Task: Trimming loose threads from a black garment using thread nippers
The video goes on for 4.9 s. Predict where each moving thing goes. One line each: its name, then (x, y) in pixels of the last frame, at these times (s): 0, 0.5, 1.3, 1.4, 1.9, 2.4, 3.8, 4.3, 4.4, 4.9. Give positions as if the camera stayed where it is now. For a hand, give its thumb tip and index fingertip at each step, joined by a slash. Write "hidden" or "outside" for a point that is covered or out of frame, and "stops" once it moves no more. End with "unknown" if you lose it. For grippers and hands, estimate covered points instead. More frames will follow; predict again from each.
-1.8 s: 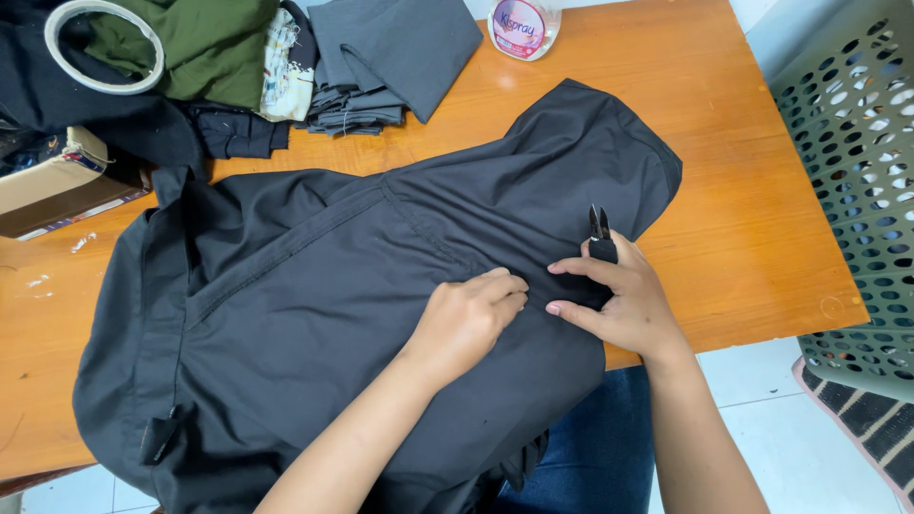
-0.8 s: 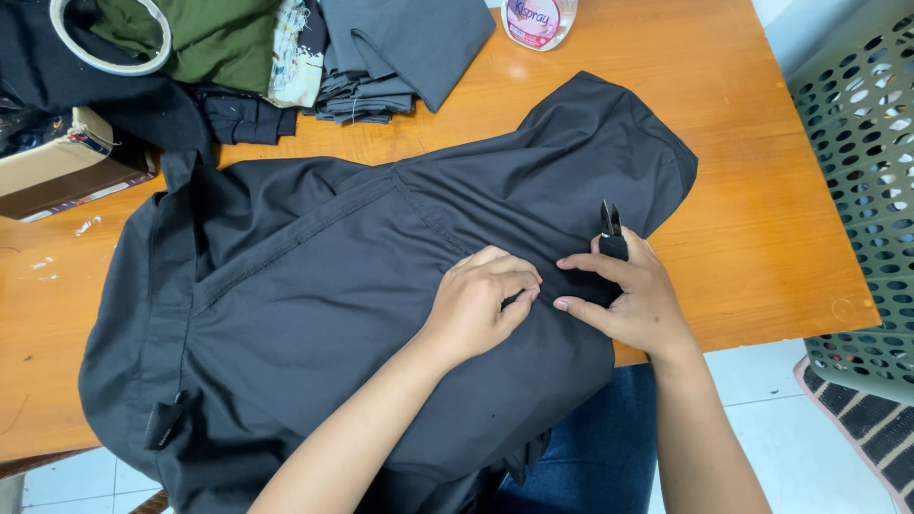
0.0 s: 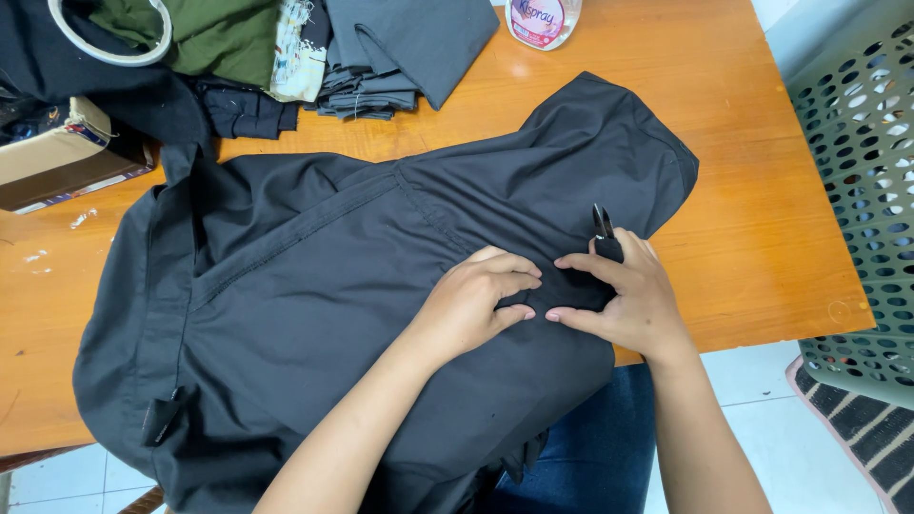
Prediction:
black thread nippers: (606, 236) (597, 236) (600, 235) (601, 236) (602, 237) (607, 234) (575, 332) (571, 331) (571, 331) (581, 323)
left hand: (528, 310)/(534, 285) (525, 319)/(529, 290) (537, 291)/(528, 311) (537, 289)/(528, 312) (546, 296)/(538, 291) (541, 310)/(533, 310) (532, 311)/(531, 312) (534, 313)/(531, 311) (533, 313)/(531, 311) (534, 305)/(531, 305)
right hand: (553, 308)/(561, 265) (551, 305)/(555, 266) (557, 302)/(561, 269) (557, 302)/(561, 267) (555, 301)/(562, 268) (560, 296)/(575, 242) (566, 325)/(560, 315) (566, 324)/(559, 314) (566, 324)/(559, 316) (570, 317)/(567, 304)

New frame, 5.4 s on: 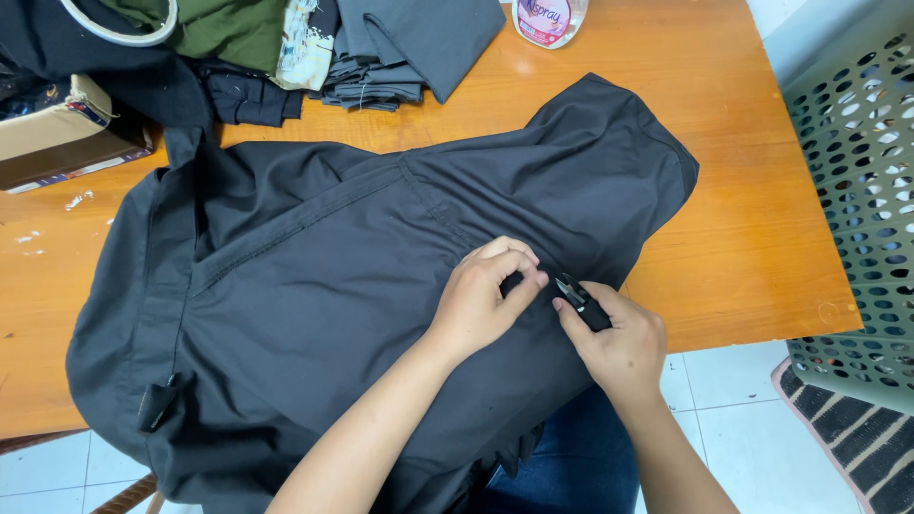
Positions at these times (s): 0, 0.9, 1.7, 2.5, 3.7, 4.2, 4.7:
black garment: (364, 293) (363, 297) (364, 298) (364, 296) (327, 355) (372, 369) (376, 386)
black thread nippers: (580, 300) (578, 295) (601, 288) (615, 284) (621, 282) (659, 303) (636, 286)
left hand: (538, 275)/(535, 283) (540, 290)/(544, 286) (555, 288)/(550, 287) (546, 278)/(551, 278) unknown
right hand: (566, 299)/(576, 287) (564, 298)/(574, 289) (581, 287)/(585, 283) (596, 285)/(594, 283) (583, 284)/(592, 275) (614, 298)/(623, 289) (606, 297)/(623, 299)

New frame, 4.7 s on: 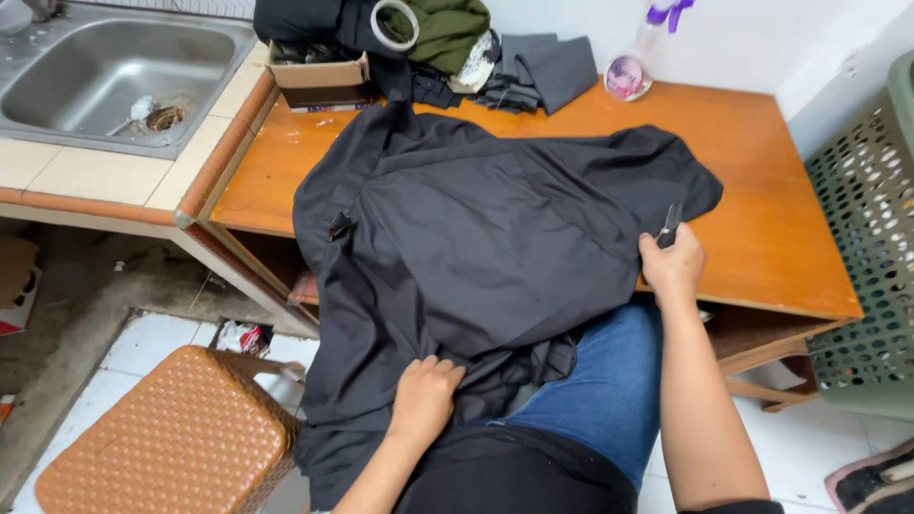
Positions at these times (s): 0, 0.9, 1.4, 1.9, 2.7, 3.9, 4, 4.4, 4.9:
black garment: (471, 257) (443, 293) (418, 315) (420, 309) (418, 300) (438, 317) stops
black thread nippers: (668, 228) (490, 456) (565, 432) (588, 399) (579, 387) (574, 443) (568, 443) (550, 442) (547, 439)
left hand: (443, 386)/(457, 379) (381, 310)/(425, 298) (332, 354)/(380, 339) (273, 360)/(292, 358) (446, 390)/(419, 409) (526, 440)/(529, 435) (524, 440)/(529, 433) stops
right hand: (646, 235)/(658, 241) (496, 461)/(494, 456) (519, 421)/(551, 439) (552, 380)/(585, 406) (543, 366)/(576, 394) (557, 443)/(549, 422) (549, 446)/(543, 407) stops

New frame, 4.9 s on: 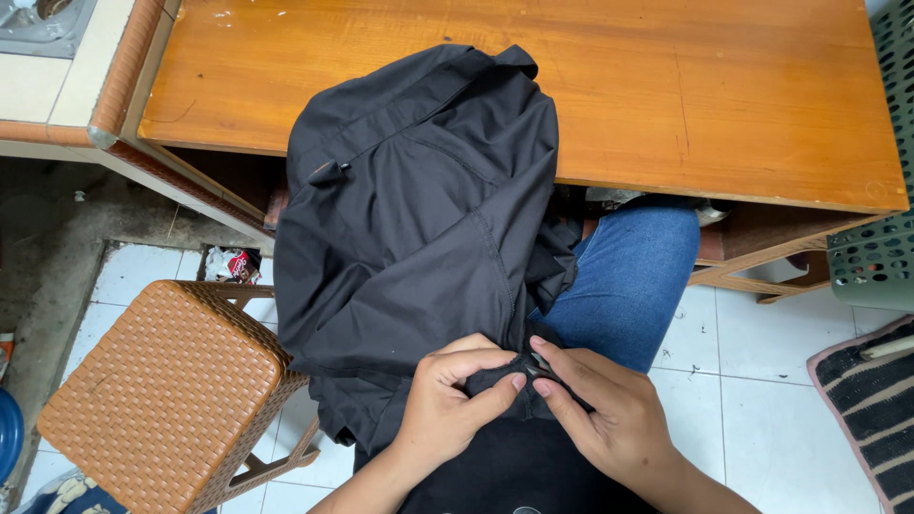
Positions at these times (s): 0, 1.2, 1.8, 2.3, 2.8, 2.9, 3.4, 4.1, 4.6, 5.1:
black thread nippers: (547, 376) (546, 373) (548, 372) (550, 371) (548, 372) (548, 372) (548, 371) (567, 369) (587, 375) (581, 383)
right hand: (542, 384)/(537, 342) (539, 378)/(535, 341) (538, 377)/(535, 341) (542, 378)/(535, 340) (543, 379)/(536, 340) (543, 378)/(536, 341) (541, 378)/(536, 341) (551, 366)/(548, 333) (551, 373)/(552, 342) (543, 374)/(541, 360)

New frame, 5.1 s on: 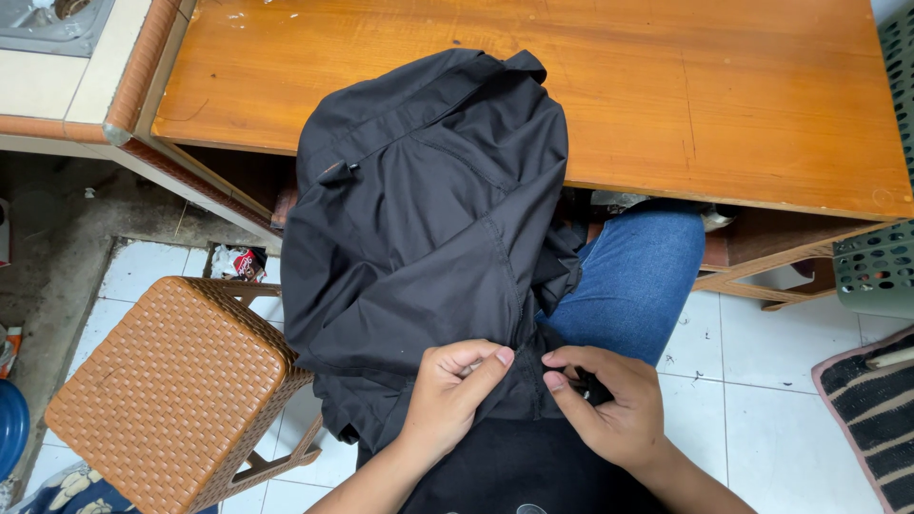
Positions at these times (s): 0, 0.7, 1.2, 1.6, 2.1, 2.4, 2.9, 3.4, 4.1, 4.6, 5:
black garment: (426, 246) (424, 245) (423, 245) (421, 244) (420, 243) (420, 243) (423, 243) (423, 238) (425, 239) (426, 227) (418, 223)
black thread nippers: (586, 383) (608, 358) (561, 357) (543, 362) (538, 363) (583, 357) (598, 378) (803, 331) (555, 376) (602, 345) (545, 327)
left hand: (509, 352)/(510, 381) (513, 354)/(510, 384) (509, 350)/(504, 386) (511, 353)/(519, 377) (512, 353)/(522, 375) (509, 351)/(496, 388) (506, 349)/(511, 370) (468, 315)/(474, 324) (482, 377)/(461, 362) (420, 246)/(410, 250) (413, 235)/(417, 238)
right hand: (547, 373)/(546, 359) (572, 351)/(576, 340) (555, 365)/(541, 338) (540, 364)/(532, 344) (535, 362)/(529, 349) (564, 377)/(558, 333) (553, 358)/(551, 362) (797, 285)/(791, 277) (515, 379)/(515, 372) (559, 330)/(562, 335) (505, 317)/(526, 280)

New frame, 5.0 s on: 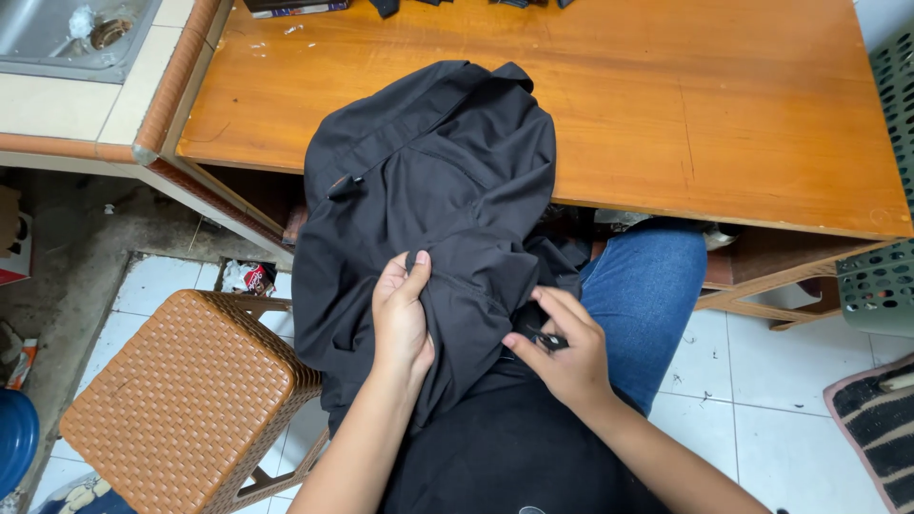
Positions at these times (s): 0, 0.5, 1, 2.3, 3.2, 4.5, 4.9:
black garment: (426, 240) (437, 248) (439, 256) (437, 266) (431, 252) (428, 252) (406, 266)
black thread nippers: (548, 341) (623, 308) (633, 287) (622, 277) (566, 352) (696, 350) (587, 365)
left hand: (421, 251)/(425, 254) (394, 244)/(382, 237) (528, 364)/(459, 353) (416, 277)/(428, 266) (405, 250)/(421, 254) (391, 260)/(400, 247) (463, 339)/(491, 308)
right hand: (510, 331)/(529, 295) (592, 299)/(581, 297) (608, 284)/(593, 292) (602, 267)/(595, 273) (526, 341)/(526, 352) (657, 322)/(649, 345) (547, 365)/(580, 370)

